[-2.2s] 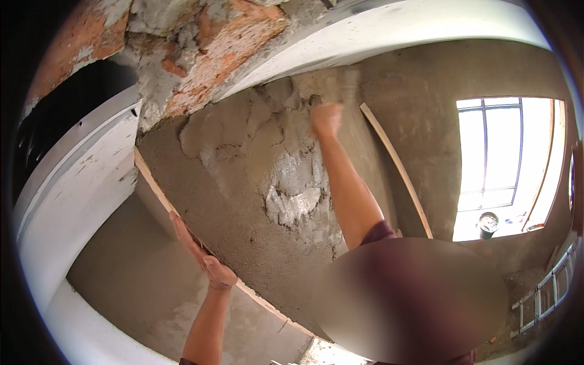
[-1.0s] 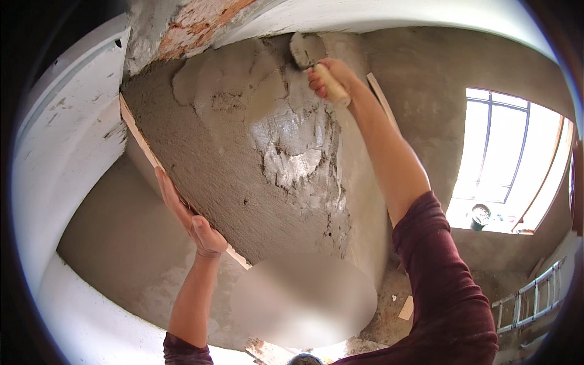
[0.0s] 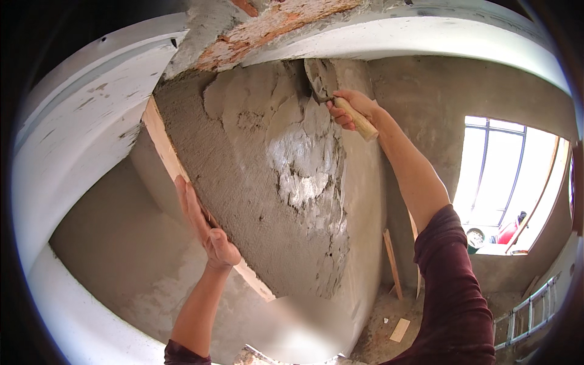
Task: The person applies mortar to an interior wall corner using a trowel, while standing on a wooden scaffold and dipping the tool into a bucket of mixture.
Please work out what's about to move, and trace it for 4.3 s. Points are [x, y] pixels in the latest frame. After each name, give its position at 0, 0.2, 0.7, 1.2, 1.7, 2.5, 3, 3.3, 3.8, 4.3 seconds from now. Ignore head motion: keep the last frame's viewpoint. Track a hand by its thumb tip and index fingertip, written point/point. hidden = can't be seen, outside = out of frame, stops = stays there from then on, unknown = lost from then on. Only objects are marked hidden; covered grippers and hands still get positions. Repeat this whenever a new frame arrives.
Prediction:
steel trowel with wooden handle: [334, 99] [326, 106] [327, 157] [347, 123] [293, 226] outside outside outside outside outside
left hand: [214, 233]/[187, 185] [213, 232]/[186, 183] [211, 231]/[187, 179] [217, 235]/[191, 182] [206, 234]/[189, 179] outside outside outside outside outside
right hand: [334, 94]/[333, 106] [324, 99]/[324, 114] [325, 146]/[322, 165] [350, 117]/[346, 128] [304, 232]/[306, 248] outside outside outside outside outside

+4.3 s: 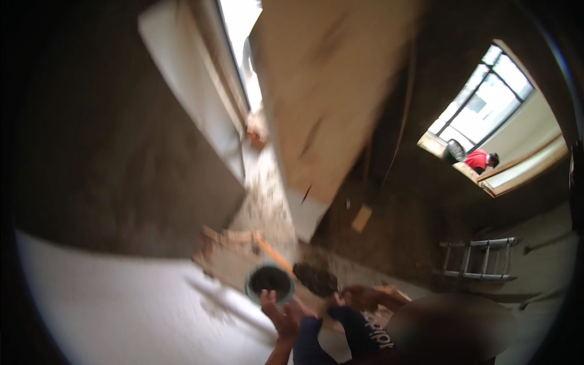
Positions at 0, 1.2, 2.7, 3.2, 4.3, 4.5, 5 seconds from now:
steel trowel with wooden handle: [328, 287] outside [357, 265] hidden [269, 281] [269, 282] [285, 273]
right hand: [351, 298]/[340, 296] outside [361, 282]/[361, 273] [301, 285]/[297, 276] [275, 290]/[275, 287] [282, 291]/[280, 288] [304, 289]/[299, 285]

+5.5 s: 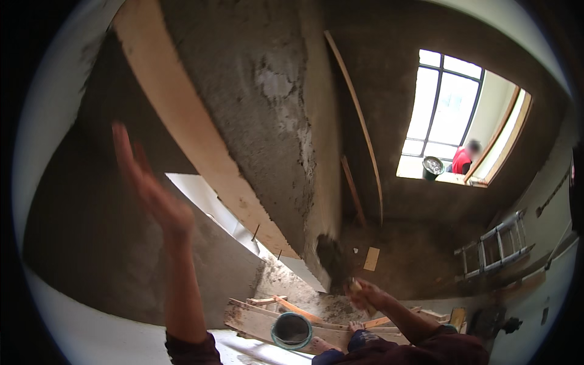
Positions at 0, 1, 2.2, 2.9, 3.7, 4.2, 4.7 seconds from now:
steel trowel with wooden handle: [341, 274] [402, 53] [293, 8] [308, 29] [341, 288] [339, 306] [301, 327]
left hand: [141, 187]/[120, 137] [184, 98]/[138, 64] [187, 97]/[135, 75] [182, 91]/[144, 67] [388, 323]/[401, 299] [323, 358]/[319, 360] [354, 362]/[346, 363]
right hand: [352, 295]/[345, 287] [368, 44]/[377, 50] [294, 5]/[287, 9] [307, 29]/[300, 35] [342, 297]/[342, 291] [347, 312]/[346, 307] [314, 328]/[313, 326]

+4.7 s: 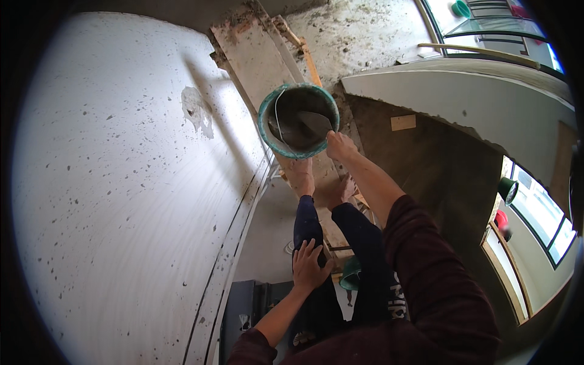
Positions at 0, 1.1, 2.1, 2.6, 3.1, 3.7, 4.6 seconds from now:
steel trowel with wooden handle: [320, 128] [356, 169] hidden hidden hidden hidden hidden
left hand: [331, 261]/[320, 246] [303, 230]/[287, 210] unknown
right hand: [335, 150]/[333, 143] [367, 205]/[362, 199] unknown

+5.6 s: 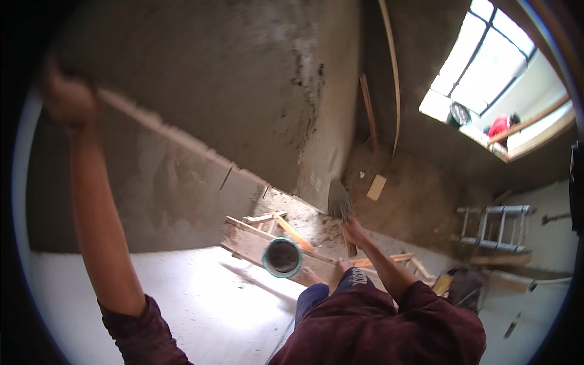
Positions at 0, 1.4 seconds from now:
steel trowel with wooden handle: [343, 214] [293, 264]
right hand: [339, 223]/[338, 224] [300, 267]/[301, 265]

